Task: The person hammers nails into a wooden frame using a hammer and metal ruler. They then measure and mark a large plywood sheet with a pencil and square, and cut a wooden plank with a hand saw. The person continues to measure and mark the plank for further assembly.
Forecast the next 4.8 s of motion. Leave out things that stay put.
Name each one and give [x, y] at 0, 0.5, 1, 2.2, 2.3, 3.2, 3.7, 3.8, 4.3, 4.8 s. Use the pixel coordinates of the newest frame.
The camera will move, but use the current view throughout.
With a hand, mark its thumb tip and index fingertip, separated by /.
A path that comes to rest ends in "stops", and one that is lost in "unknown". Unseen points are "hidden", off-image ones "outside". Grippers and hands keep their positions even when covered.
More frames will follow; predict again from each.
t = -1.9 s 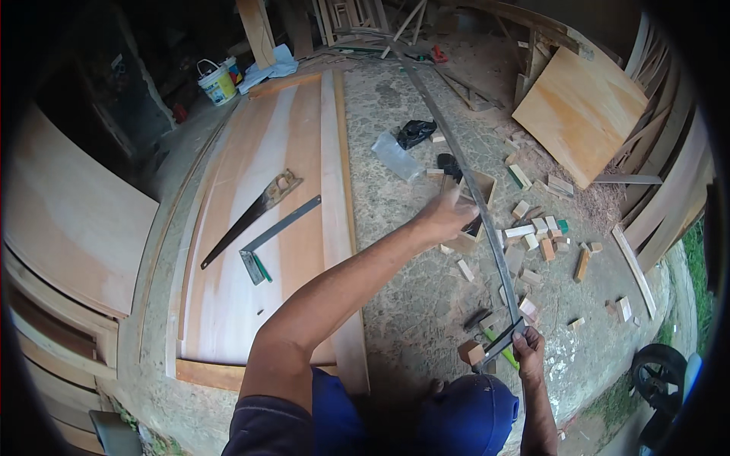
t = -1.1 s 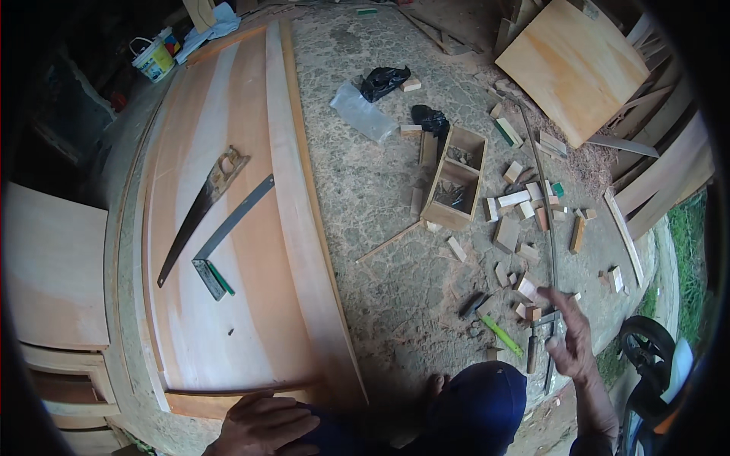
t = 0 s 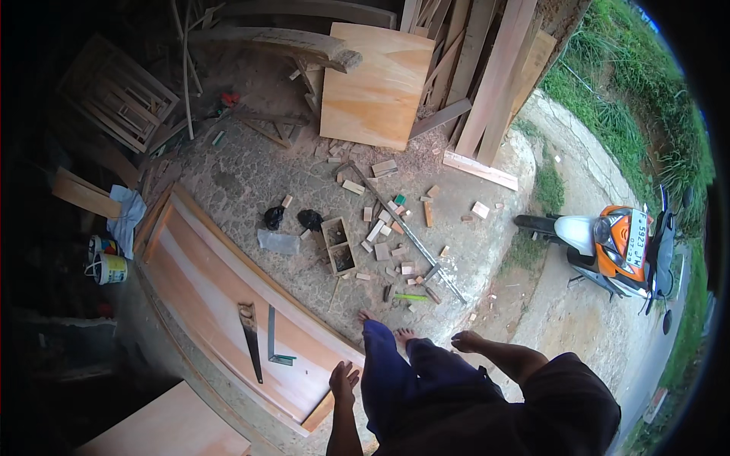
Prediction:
square plywood sheet: [374, 87] [374, 87] [374, 87] [428, 76] [428, 81] [403, 332] [371, 388] [349, 405] [294, 374] [294, 374]
left hand: [342, 363]/[343, 362] [322, 350]/[323, 350] [381, 281]/[381, 286] [444, 191]/[441, 192] [447, 168]/[441, 168] [466, 311]/[451, 316] [386, 371]/[380, 372] [354, 383]/[349, 387] [344, 325]/[346, 311] [355, 309]/[363, 307]
right hand: [450, 343]/[450, 342] [477, 301]/[483, 301] [438, 97]/[437, 97] [482, 69]/[484, 73] [489, 71]/[490, 74] [405, 169]/[383, 173] [337, 188]/[335, 189] [299, 199]/[302, 198] [238, 234]/[241, 232] [266, 298]/[268, 298]

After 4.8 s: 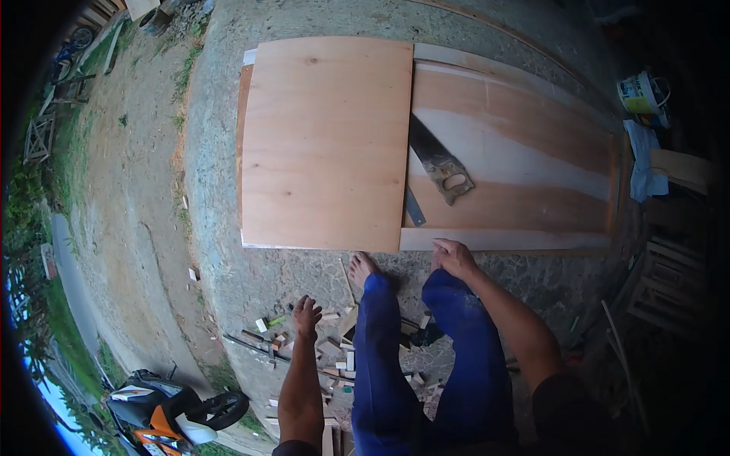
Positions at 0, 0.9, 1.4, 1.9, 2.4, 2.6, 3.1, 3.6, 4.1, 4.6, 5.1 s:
square plywood sheet: [326, 141] [308, 160] [316, 167] [322, 169] [333, 166] [322, 176] [314, 164] [317, 163] [349, 161] [358, 154] [373, 161]
hand saw: [435, 157] [435, 157] [435, 157] [435, 157] [435, 157] [435, 157] [435, 157] [435, 157] [435, 157] [466, 151] [481, 156]
left hand: [309, 298]/[306, 294] [243, 246]/[222, 249] [250, 242]/[239, 235] [238, 238]/[231, 235] [237, 233]/[229, 229] [239, 239]/[230, 234] [250, 232]/[238, 232] [247, 228]/[235, 226] [361, 222]/[349, 203] [368, 227]/[352, 205] [372, 257]/[367, 226]
right hand: [435, 249]/[433, 242] [390, 208]/[387, 198] [400, 202]/[399, 195] [398, 219]/[400, 193] [397, 248]/[392, 225] [393, 247]/[389, 223] [407, 219]/[401, 212] [404, 231]/[402, 217] [397, 242]/[394, 220] [458, 176]/[460, 164] [397, 182]/[393, 161]

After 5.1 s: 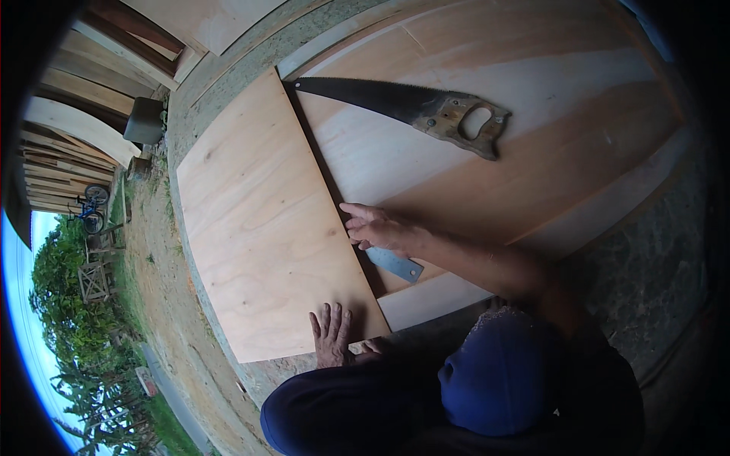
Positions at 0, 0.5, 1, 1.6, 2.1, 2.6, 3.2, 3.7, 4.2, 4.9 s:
square plywood sheet: [274, 228] [210, 227] [212, 229] [242, 242] [257, 240] [262, 246] [268, 265] [261, 264] [263, 271] [281, 250]
metal try square: [390, 261] [324, 227] [287, 221] [435, 178] [434, 164] [526, 138] [531, 141] stops
green carpenter pencil: hidden hidden hidden hidden [354, 198] [467, 82] [395, 210] [378, 230] [377, 232] [388, 299]
left hand: [376, 346]/[347, 310] [256, 355]/[241, 333] [271, 352]/[261, 332] [323, 336]/[328, 317] [358, 336]/[357, 312] [378, 341]/[371, 313] [258, 353]/[254, 361] [249, 343]/[247, 344] [252, 347]/[248, 353] [241, 348]/[239, 351]
right hand: [351, 233]/[346, 205] [324, 229]/[308, 216] [299, 247]/[285, 248] [400, 130]/[381, 124] [380, 190]/[369, 189] [495, 87]/[490, 80] [386, 244]/[382, 210] [375, 261]/[368, 228] [376, 264]/[369, 231] [398, 330]/[359, 302]

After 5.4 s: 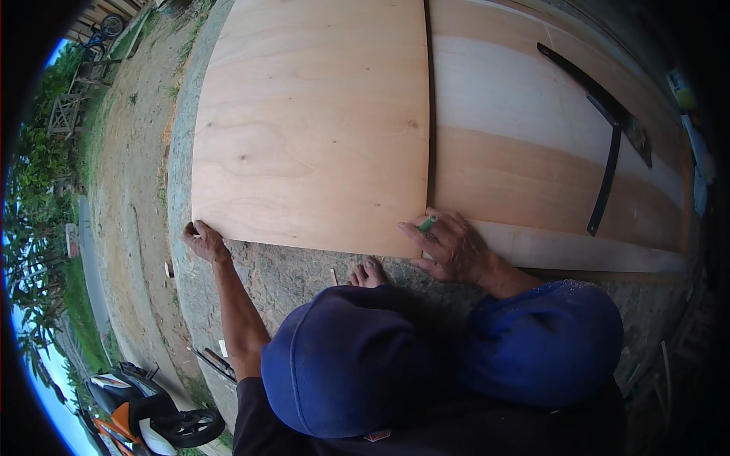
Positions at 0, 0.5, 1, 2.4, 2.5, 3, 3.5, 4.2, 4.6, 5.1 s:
square plywood sheet: [314, 120] [312, 120] [313, 118] [313, 122] [314, 117] [318, 114] [315, 107] [315, 110] [316, 109] [312, 85]
green carpenter pencil: [428, 225] [403, 244] [453, 157] [444, 164] [451, 164] [453, 166] [444, 165] [470, 222] [455, 222] [468, 12]
left hand: [196, 221]/[193, 224] [198, 220]/[194, 223] [200, 220]/[194, 234] [196, 225]/[183, 230] [202, 215]/[187, 213] [202, 216]/[193, 213] [364, 192]/[356, 157] [414, 208]/[414, 172] [417, 211]/[415, 173] [421, 218]/[417, 183]
right hand: [423, 261]/[405, 223] [423, 259]/[412, 245] [427, 195]/[435, 171] [418, 198]/[425, 186] [426, 195]/[432, 185] [427, 198]/[431, 188] [420, 199]/[426, 186] [441, 234]/[439, 229] [434, 230]/[436, 227] [453, 9]/[452, 10]

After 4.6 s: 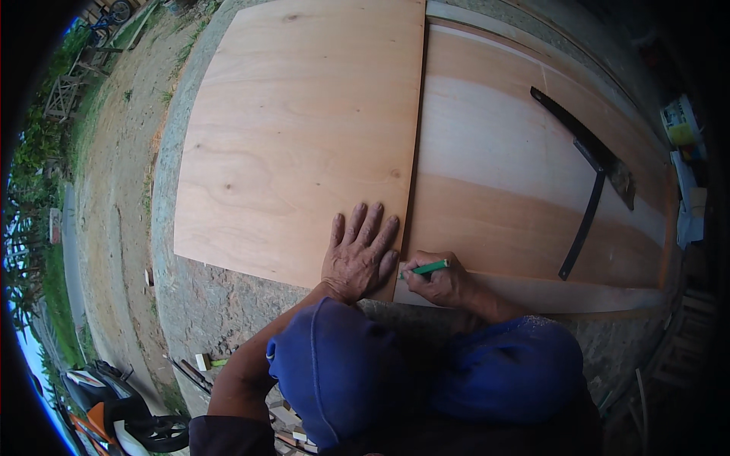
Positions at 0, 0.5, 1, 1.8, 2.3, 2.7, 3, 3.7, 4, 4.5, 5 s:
square plywood sheet: [302, 146] [301, 120] [301, 112] [305, 115] [297, 69] [297, 69] [297, 69] [297, 69] hidden hidden hidden
green carpenter pencil: [428, 268] [466, 53] [445, 19] [505, 182] [510, 256] [499, 245] [529, 267] hidden hidden hidden hidden
left hand: [392, 254]/[393, 218] [395, 261]/[394, 226] [396, 266]/[395, 232] [402, 255]/[387, 211] [321, 265]/[332, 218] [354, 323]/[362, 310] [305, 352]/[320, 323] [509, 343]/[485, 322] [610, 384]/[604, 364] [658, 385]/[658, 378] [664, 380]/[662, 372]
right hand: [406, 274]/[409, 271] [451, 49]/[450, 49] [437, 17]/[438, 16] [496, 193]/[496, 181] [499, 282]/[505, 267] [485, 272]/[495, 254] [511, 294]/[521, 282] outside outside [628, 442]/[621, 445] [622, 415]/[618, 415]

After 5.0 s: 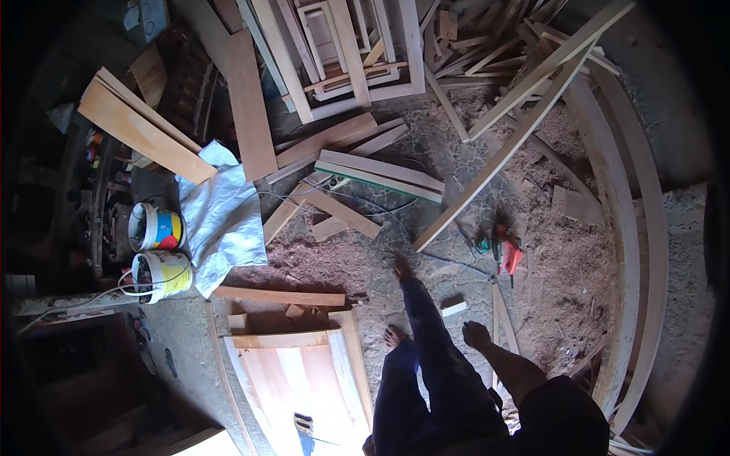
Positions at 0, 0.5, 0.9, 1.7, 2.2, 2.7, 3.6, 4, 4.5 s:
wooden plank with green edge: [379, 181] [374, 179] [357, 183] [352, 203] stops
short pale wooden plank: [382, 169] [382, 169] [382, 169] [382, 169] [353, 163] [362, 200] stops
long pale wooden plank: [374, 144] [374, 144] [374, 144] [374, 144] [374, 144] [374, 144] [363, 183] [368, 183] [378, 197]
left hand: [389, 423]/[384, 418] [405, 403]/[400, 403] [416, 393]/[409, 396] [382, 256]/[377, 251] [379, 241]/[386, 241] [377, 229]/[384, 229] [373, 230]/[379, 229] [377, 237]/[386, 238] [385, 246]/[408, 243]
right hand: [462, 328]/[463, 330] [418, 207]/[420, 196] [404, 209]/[400, 193] [405, 203]/[400, 194] [376, 172]/[378, 156] [367, 188]/[363, 185] [369, 183]/[366, 178] [375, 185]/[374, 173] [373, 167]/[366, 179]

